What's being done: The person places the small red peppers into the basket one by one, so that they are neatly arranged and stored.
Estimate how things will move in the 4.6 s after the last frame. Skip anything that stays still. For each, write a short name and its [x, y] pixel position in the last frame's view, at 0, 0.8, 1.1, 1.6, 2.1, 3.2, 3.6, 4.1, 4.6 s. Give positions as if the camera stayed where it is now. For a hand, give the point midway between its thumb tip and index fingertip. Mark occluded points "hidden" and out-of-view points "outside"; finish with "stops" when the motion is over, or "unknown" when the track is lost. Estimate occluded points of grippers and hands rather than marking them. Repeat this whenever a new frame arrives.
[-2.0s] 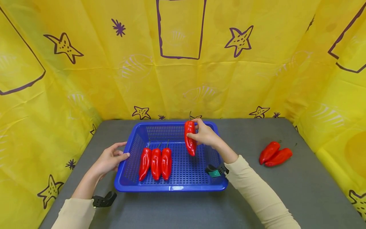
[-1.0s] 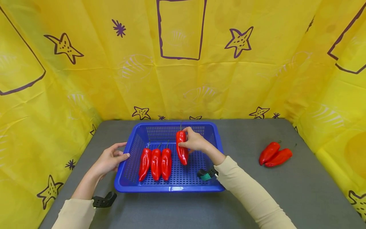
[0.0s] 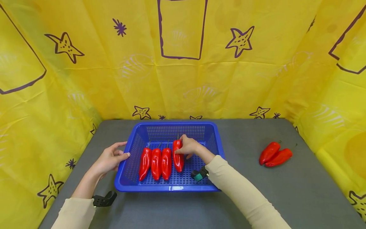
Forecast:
small red pepper: [178, 156] [178, 161] stops
right hand: [175, 148] [174, 154] [174, 156] [174, 157] [174, 149] [180, 137] [185, 132] [197, 131] [213, 129]

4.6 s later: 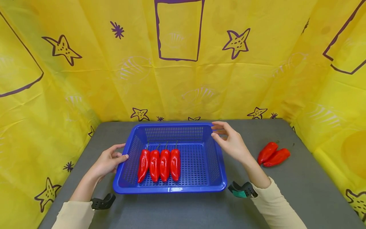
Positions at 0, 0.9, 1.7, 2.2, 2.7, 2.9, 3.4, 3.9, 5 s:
right hand: [211, 129] [247, 134] [277, 143] [289, 148] [292, 152] [291, 154] [288, 154] stops

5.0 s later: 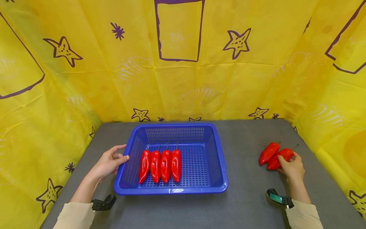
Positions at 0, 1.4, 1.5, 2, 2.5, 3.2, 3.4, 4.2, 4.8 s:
small red pepper: [280, 159] [275, 151] [274, 150] [265, 146] [256, 143] [240, 136] [235, 136] [218, 135] [205, 138]
right hand: [288, 155] [283, 146] [281, 145] [271, 140] [260, 135] [243, 128] [238, 127] [218, 125] [204, 128]

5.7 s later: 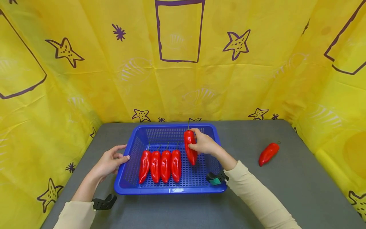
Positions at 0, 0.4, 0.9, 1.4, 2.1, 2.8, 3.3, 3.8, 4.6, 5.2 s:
small red pepper: [190, 147] [188, 151] [188, 154] [187, 157] [187, 158] [187, 161] [187, 163] [187, 165] stops
right hand: [187, 139] [185, 143] [184, 146] [182, 150] [183, 152] [183, 153] [184, 156] [183, 158] [184, 157] [186, 148]

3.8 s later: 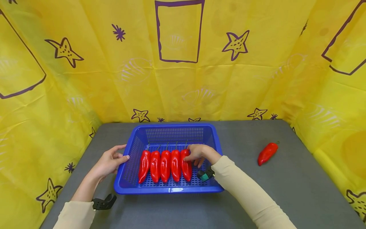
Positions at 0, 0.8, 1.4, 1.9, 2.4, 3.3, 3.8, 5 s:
right hand: [183, 158] [183, 156] [185, 148] [190, 142] [200, 138] [230, 133] [252, 130] [279, 139]

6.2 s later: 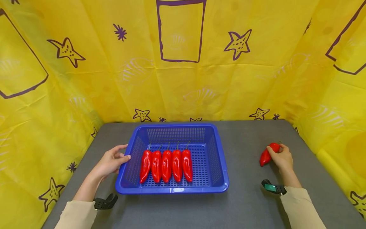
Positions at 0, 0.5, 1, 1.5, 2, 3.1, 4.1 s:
small red pepper: [269, 153] [269, 153] [268, 154] [266, 152] [262, 147] [251, 139] [237, 133]
right hand: [276, 147] [274, 147] [274, 148] [272, 145] [267, 139] [256, 129] [238, 120]

